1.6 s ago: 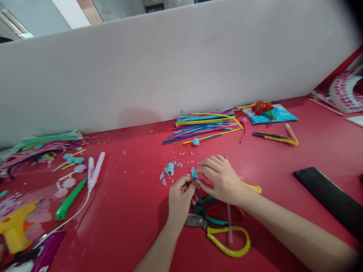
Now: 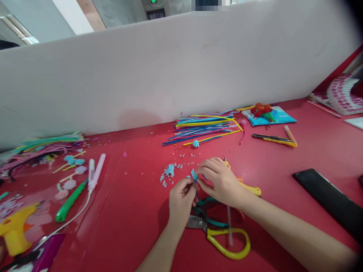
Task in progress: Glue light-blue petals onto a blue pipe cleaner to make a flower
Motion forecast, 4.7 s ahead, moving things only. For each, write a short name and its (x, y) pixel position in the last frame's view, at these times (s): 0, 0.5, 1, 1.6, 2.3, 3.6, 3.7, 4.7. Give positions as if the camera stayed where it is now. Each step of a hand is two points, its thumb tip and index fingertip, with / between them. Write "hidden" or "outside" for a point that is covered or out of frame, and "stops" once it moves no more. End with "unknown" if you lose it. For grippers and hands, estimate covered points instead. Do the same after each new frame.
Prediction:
yellow hot glue gun: (233, 175) (233, 175) (229, 178) (232, 185) (232, 191) stops
left hand: (196, 183)/(197, 186) (197, 183)/(197, 186) (192, 180)/(191, 182) (194, 180)/(195, 183) (196, 182)/(196, 186) stops

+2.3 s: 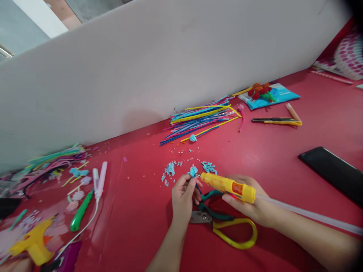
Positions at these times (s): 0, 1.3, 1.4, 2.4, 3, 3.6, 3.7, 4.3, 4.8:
yellow hot glue gun: (229, 187) (230, 189) (230, 189) (229, 188) (227, 174) (225, 171) (230, 170) stops
right hand: (223, 196)/(221, 196) (224, 197)/(230, 203) (224, 197)/(231, 202) (223, 197)/(230, 202) (226, 181)/(228, 180) (231, 174)/(227, 171) (220, 174)/(219, 174) (205, 171)/(206, 171) (200, 169)/(199, 171)

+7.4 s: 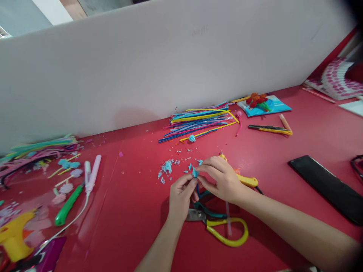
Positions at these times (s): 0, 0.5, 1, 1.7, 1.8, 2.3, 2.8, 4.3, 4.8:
blue pipe cleaner with light-blue flower head: (195, 175) (195, 175) (195, 175) (190, 171) stops
yellow hot glue gun: (229, 168) (229, 168) (229, 168) (229, 168) (229, 168) (223, 166) (219, 178) stops
left hand: (196, 179)/(198, 182) (196, 179)/(198, 182) (196, 180)/(199, 182) (191, 175)/(193, 178) (191, 175)/(192, 178) (189, 175)/(190, 177) stops
right hand: (202, 178)/(196, 172) (202, 178)/(196, 171) (202, 179)/(196, 173) (220, 164)/(219, 163) (230, 169)/(229, 165) (233, 175)/(227, 167) (215, 191)/(216, 190) stops

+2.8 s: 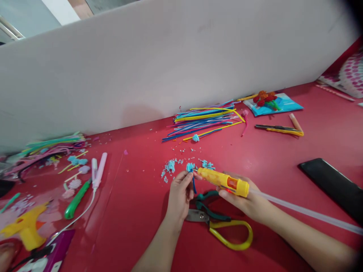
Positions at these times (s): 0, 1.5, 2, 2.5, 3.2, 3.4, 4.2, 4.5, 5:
blue pipe cleaner with light-blue flower head: (191, 171) (192, 171) (192, 170) (188, 169) (187, 171) (184, 170) (191, 173) (190, 172) (194, 174)
yellow hot glue gun: (224, 181) (223, 182) (222, 182) (226, 171) (228, 178) (233, 172) stops
light-blue petal: hidden hidden hidden hidden (196, 169) (193, 168) (194, 176) (201, 165) (200, 176)
left hand: (192, 174)/(193, 181) (193, 174)/(193, 181) (193, 174)/(193, 180) (190, 173)/(190, 176) (189, 173)/(189, 176) (186, 173)/(187, 176) (192, 176)/(192, 179) (191, 176)/(192, 179) (195, 177)/(197, 180)
right hand: (219, 193)/(220, 192) (218, 192)/(220, 194) (218, 191)/(219, 193) (224, 179)/(226, 179) (219, 172)/(218, 171) (196, 172)/(195, 164) (196, 173)/(198, 175) (202, 165)/(203, 171) (202, 169)/(203, 171)

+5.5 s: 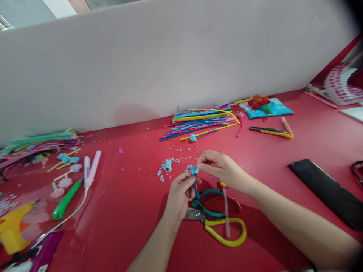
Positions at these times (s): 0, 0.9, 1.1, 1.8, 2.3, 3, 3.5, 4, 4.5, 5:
yellow hot glue gun: (223, 182) (223, 182) (223, 182) (223, 182) (223, 182) (223, 182) (224, 176) (225, 172) (226, 170) (227, 184)
right hand: (200, 166)/(200, 170) (200, 169)/(199, 171) (201, 174)/(197, 169) (199, 176)/(194, 171) (199, 176)/(195, 170) (198, 177)/(194, 172) (204, 171)/(200, 165) (239, 183)/(233, 177) (224, 180)/(227, 179) (221, 192)/(220, 194)

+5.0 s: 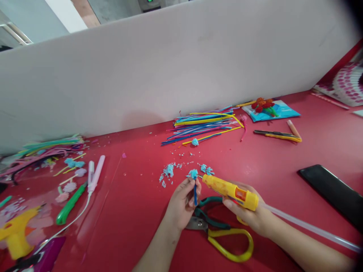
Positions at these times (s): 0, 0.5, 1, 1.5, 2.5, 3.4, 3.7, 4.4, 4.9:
blue pipe cleaner with light-blue flower head: (194, 178) (194, 178) (194, 178) (194, 178) (188, 175) (178, 171) (183, 173) (196, 181) (196, 183)
yellow hot glue gun: (231, 192) (230, 192) (230, 192) (230, 193) (231, 174) (228, 188) stops
light-blue petal: hidden hidden hidden hidden hidden hidden (200, 170) (200, 178) (198, 178)
left hand: (195, 181)/(196, 186) (195, 181)/(195, 186) (194, 181)/(195, 186) (194, 181)/(195, 186) (190, 176)/(192, 181) (183, 175)/(182, 178) (186, 177)/(187, 180) (196, 184)/(198, 190) (196, 185)/(198, 192)
right hand: (224, 200)/(223, 203) (224, 201)/(223, 202) (223, 201)/(222, 202) (222, 201)/(223, 203) (235, 182)/(231, 178) (188, 179)/(186, 171) (197, 172)/(196, 173) (202, 174)/(203, 176) (202, 177)/(200, 179)

